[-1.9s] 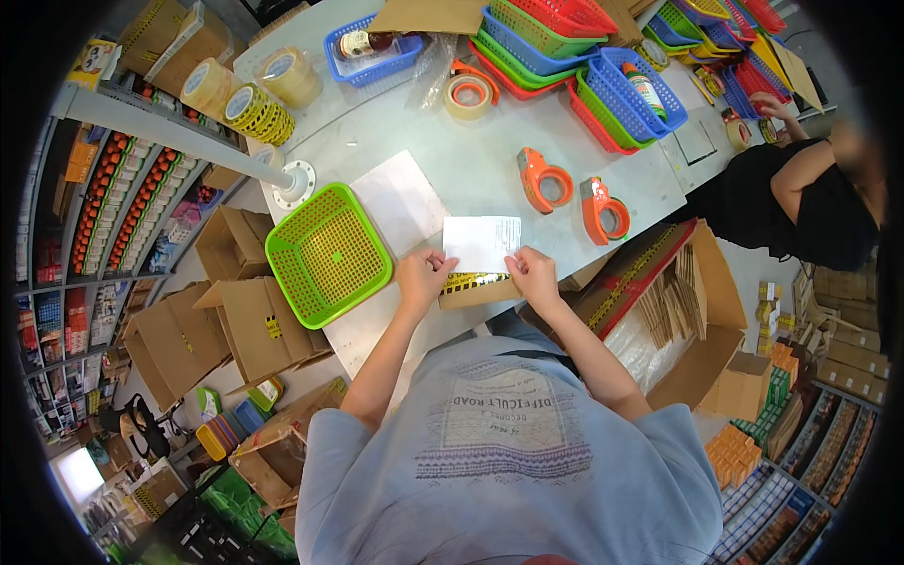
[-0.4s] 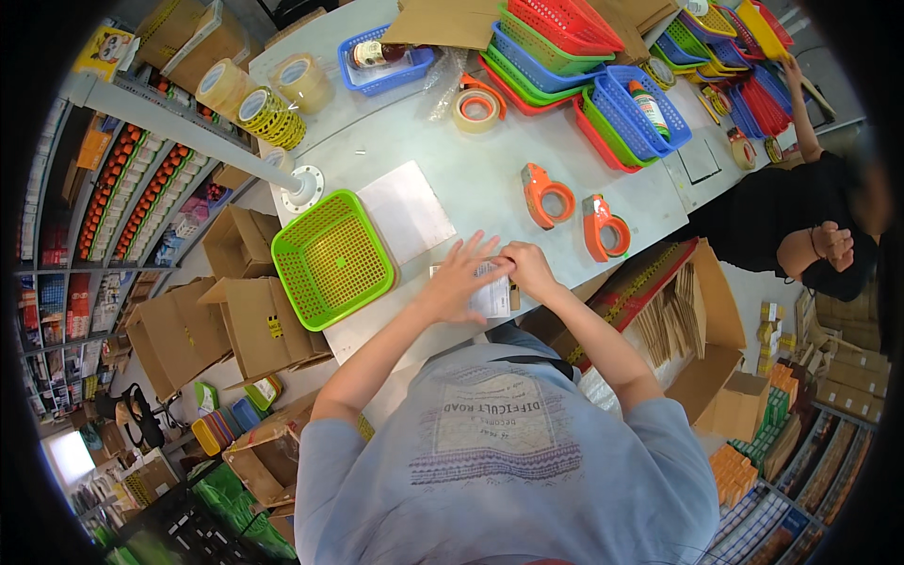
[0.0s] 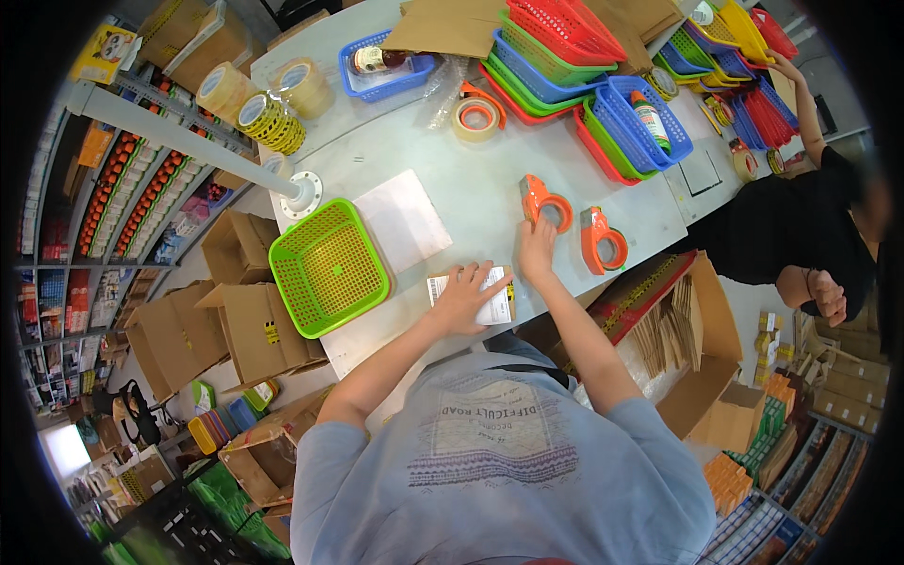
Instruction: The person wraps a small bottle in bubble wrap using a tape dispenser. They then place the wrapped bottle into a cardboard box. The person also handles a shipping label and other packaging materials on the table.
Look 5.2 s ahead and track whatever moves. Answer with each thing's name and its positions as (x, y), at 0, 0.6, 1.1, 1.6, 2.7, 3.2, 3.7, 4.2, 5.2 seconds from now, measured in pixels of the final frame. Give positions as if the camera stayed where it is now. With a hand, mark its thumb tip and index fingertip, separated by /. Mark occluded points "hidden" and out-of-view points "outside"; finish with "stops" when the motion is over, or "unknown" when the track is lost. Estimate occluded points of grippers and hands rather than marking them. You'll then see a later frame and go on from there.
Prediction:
white shipping label: (470, 295) (464, 273) (458, 270) (458, 270) (462, 280) (459, 272) (453, 272) (455, 281) (464, 277)
small cardboard box with yellow tape: (473, 297) (465, 277) (458, 272) (458, 272) (462, 280) (459, 274) (453, 274) (455, 283) (464, 277)
orange tape dispenser: (545, 206) (555, 224) (536, 296) (552, 337) (523, 307) (537, 322) (542, 326) (516, 301) (601, 309)
left hand: (485, 322)/(506, 271) (492, 297)/(482, 240) (499, 270)/(504, 269) (452, 227)/(453, 227) (461, 244)/(453, 241) (509, 268)/(518, 238) (504, 267)/(515, 237) (506, 280)/(507, 238) (464, 313)/(452, 251)
right hand: (524, 236)/(526, 227) (555, 247)/(574, 235) (545, 325)/(548, 313) (550, 372)/(555, 332) (528, 335)/(526, 302) (541, 357)/(539, 322) (542, 367)/(534, 332) (511, 319)/(505, 296) (589, 332)/(597, 303)

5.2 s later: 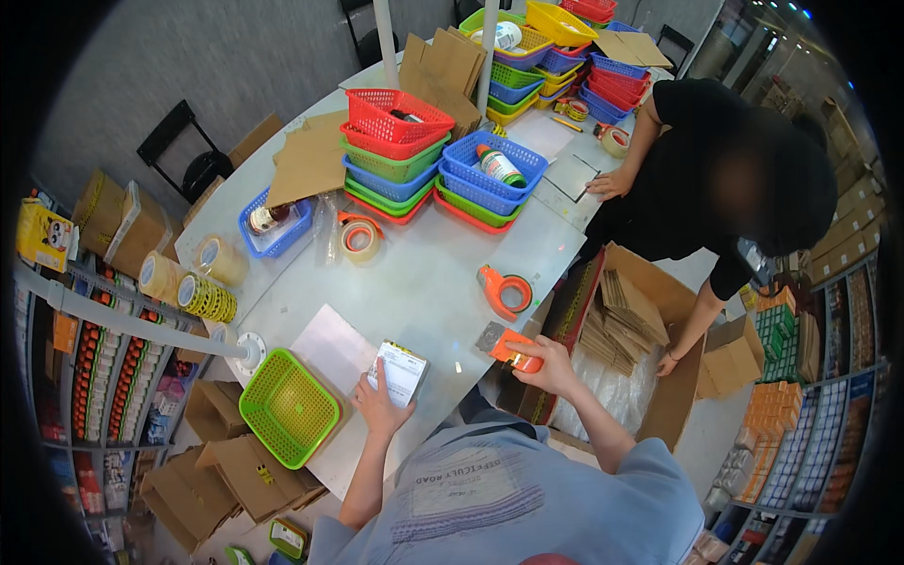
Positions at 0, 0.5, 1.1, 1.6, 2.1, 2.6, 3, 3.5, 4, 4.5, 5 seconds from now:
white shipping label: (397, 376) (410, 361) (410, 361) (410, 361) (408, 359) (404, 350) (408, 348) (408, 348) (405, 343) (407, 344) (396, 346)
small cardboard box with yellow tape: (397, 376) (410, 362) (410, 362) (410, 362) (409, 360) (404, 351) (408, 349) (408, 349) (406, 344) (407, 345) (396, 346)
orange tape dispenser: (513, 349) (469, 381) (481, 393) (467, 382) (457, 379) (488, 362) (451, 392) (458, 391) (455, 393) (439, 382) (457, 350)
left hand: (415, 405)/(380, 358) (406, 363)/(427, 355) (373, 340)/(374, 342) (387, 338)/(377, 322) (441, 365)/(433, 325) (437, 352)/(409, 317) (424, 374)/(428, 374) (368, 348)/(369, 349) (425, 356)/(422, 329) (430, 376)/(421, 328) (432, 366)/(393, 327)
right hand: (519, 372)/(510, 345) (490, 405)/(473, 393) (497, 416)/(482, 388) (481, 402)/(468, 378) (469, 398)/(455, 377) (500, 388)/(492, 361) (471, 415)/(458, 400) (473, 413)/(459, 385) (469, 415)/(456, 390) (442, 397)/(434, 382) (458, 373)/(453, 344)

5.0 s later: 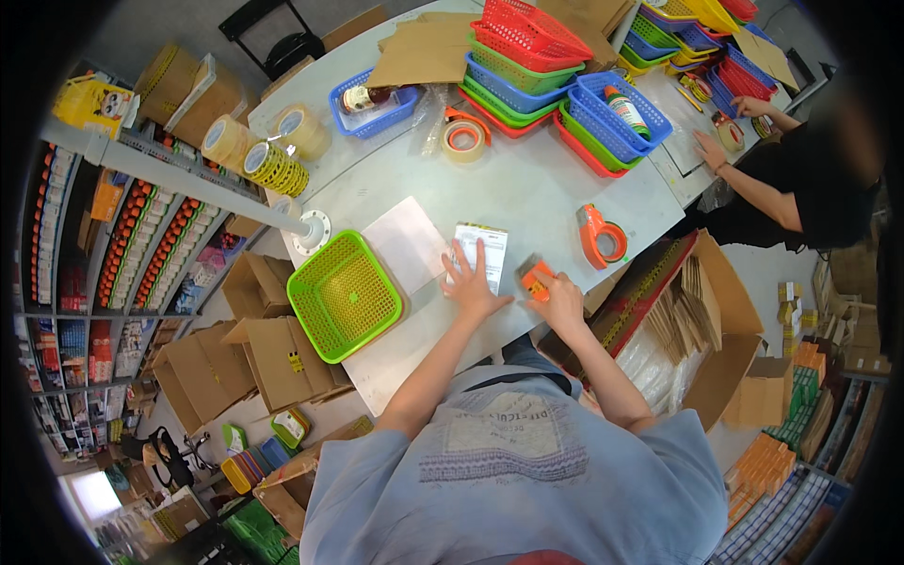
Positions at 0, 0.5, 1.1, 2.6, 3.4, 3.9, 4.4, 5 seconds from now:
white shipping label: (479, 258) (478, 270) (607, 376) hidden hidden hidden hidden hidden
small cardboard box with yellow tape: (479, 258) (478, 271) (606, 377) hidden hidden hidden hidden hidden
orange tape dispenser: (538, 281) (549, 259) stops
blue plastic basket with paper slip: (374, 105) (374, 105) (374, 105) (381, 117) (351, 268) (339, 299) stops
small bottle of brown liquid: (364, 97) (364, 97) (364, 97) (364, 97) (323, 276) (310, 298) (285, 332) (390, 205)
left hand: (508, 290)/(480, 238) (445, 264)/(446, 252) (537, 269)/(538, 255) (470, 295)/(466, 294) (297, 334)/(296, 320) (363, 303)/(308, 288) (327, 321)/(277, 321) (434, 210)/(365, 205)
right hand: (531, 305)/(535, 274) (508, 251)/(494, 243) (622, 381)/(613, 351) (403, 137)/(401, 137) (411, 247)/(391, 233) (378, 279)/(372, 252) (417, 286)/(413, 272) (504, 268)/(504, 245)

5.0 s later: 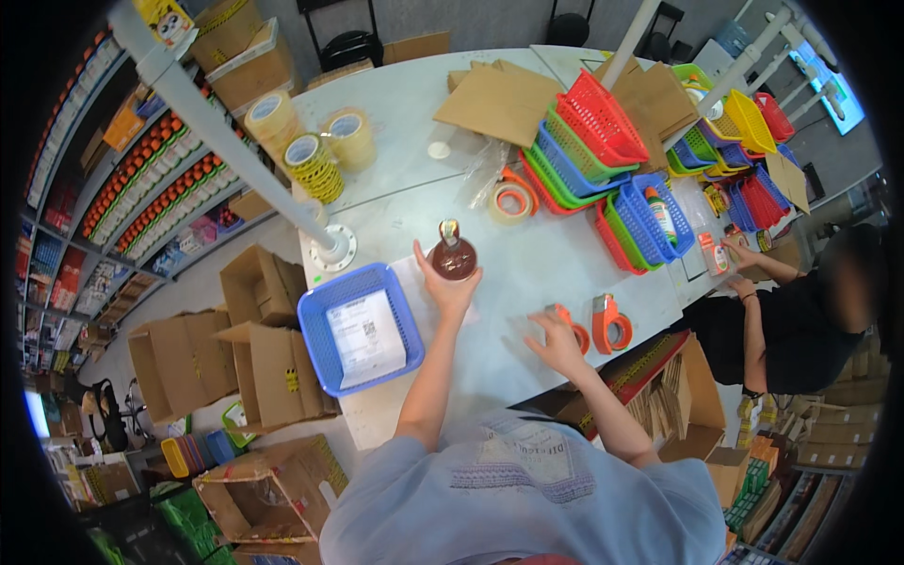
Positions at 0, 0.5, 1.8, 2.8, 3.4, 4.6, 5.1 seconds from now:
orange tape dispenser: (569, 332) hidden (569, 304) (579, 295) stops
small bottle of brown liquid: (452, 257) (439, 289) stops
clear bubble wrap sheet: (484, 174) (489, 179) (523, 232) (475, 383) (476, 387) (498, 379) (514, 364)
left hand: (479, 269)/(413, 243) (460, 297)/(397, 288) (512, 312)/(504, 287) (393, 419)/(367, 400) (405, 447)/(400, 445) (353, 414)/(363, 405) (356, 354)/(358, 352)
right hand: (528, 340)/(533, 318) (499, 174)/(498, 169) (562, 331)/(561, 314) (560, 363)/(571, 364) (558, 335)/(560, 342) (634, 322)/(633, 325) (660, 326)/(659, 323)

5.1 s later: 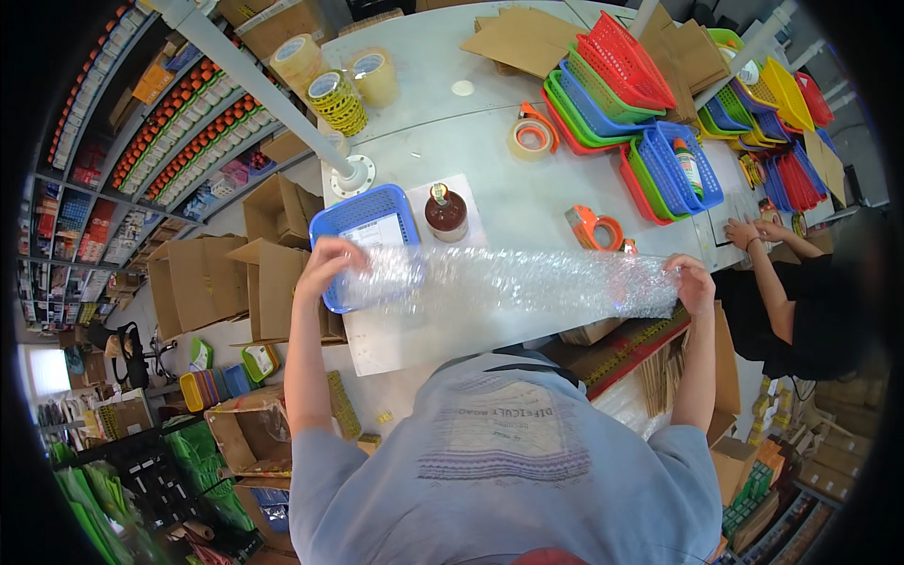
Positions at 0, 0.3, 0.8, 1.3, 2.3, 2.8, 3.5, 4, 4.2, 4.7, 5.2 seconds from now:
small bottle of brown liquid: (445, 213) (445, 213) (445, 213) (448, 210) (464, 227) (548, 257) (560, 257) (556, 249) (562, 251) (553, 261) (552, 265)
clear bubble wrap sheet: (508, 281) (548, 171) (544, 244) (529, 265) (517, 281) (589, 315) (576, 262) (563, 265) (563, 268) (559, 274) (548, 250)
left hand: (354, 265)/(357, 264) (408, 137)/(408, 116) (422, 190)/(422, 182) (437, 221)/(432, 183) (466, 205)/(461, 193) (544, 240)/(556, 235) (562, 242)/(569, 233) (559, 246)/(567, 226) (557, 252)/(568, 227) (553, 246)/(566, 244) (549, 254)/(551, 237)
right hand: (677, 272)/(676, 269) (688, 238)/(698, 226) (654, 315)/(662, 317) (615, 371)/(624, 360) (563, 367)/(557, 336) (624, 397)/(617, 371) (584, 303)/(603, 257) (563, 312)/(572, 261) (556, 320)/(568, 265) (559, 326)/(562, 274) (554, 294)/(557, 246)

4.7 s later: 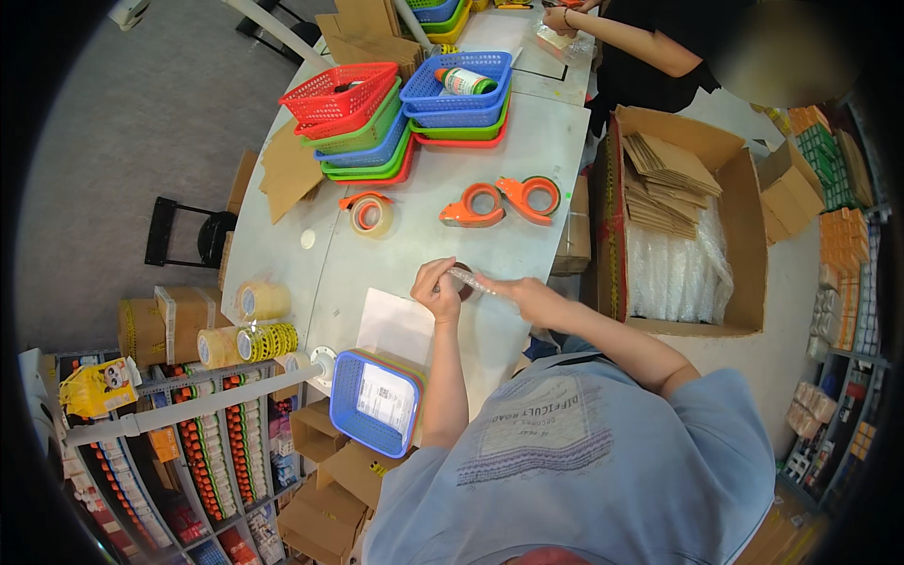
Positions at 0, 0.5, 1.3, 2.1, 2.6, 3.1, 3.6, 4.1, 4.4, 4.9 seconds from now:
small bottle of brown liquid: (458, 282) (458, 288) (468, 293) (463, 300) (461, 289) (443, 291) (446, 281) (436, 280) (452, 292) (436, 276)
clear bubble wrap sheet: (475, 281) (446, 281) (489, 291) (470, 276) (478, 293) (443, 289) (459, 257) (434, 272) (437, 269) (431, 273)
left hand: (445, 274)/(449, 262) (447, 285)/(434, 273) (452, 283)/(462, 277) (452, 307)/(447, 270) (444, 282)/(447, 277) (433, 295)/(409, 276) (424, 269)/(413, 233) (427, 279)/(389, 274) (434, 285)/(406, 252) (421, 268)/(410, 265)
right hand: (524, 305)/(478, 277) (492, 293)/(449, 269) (529, 310)/(505, 292) (503, 259)/(499, 258) (527, 322)/(506, 310) (486, 298)/(453, 288) (520, 247)/(507, 241) (457, 275)/(454, 271) (455, 249)/(438, 248) (449, 288)/(433, 257)

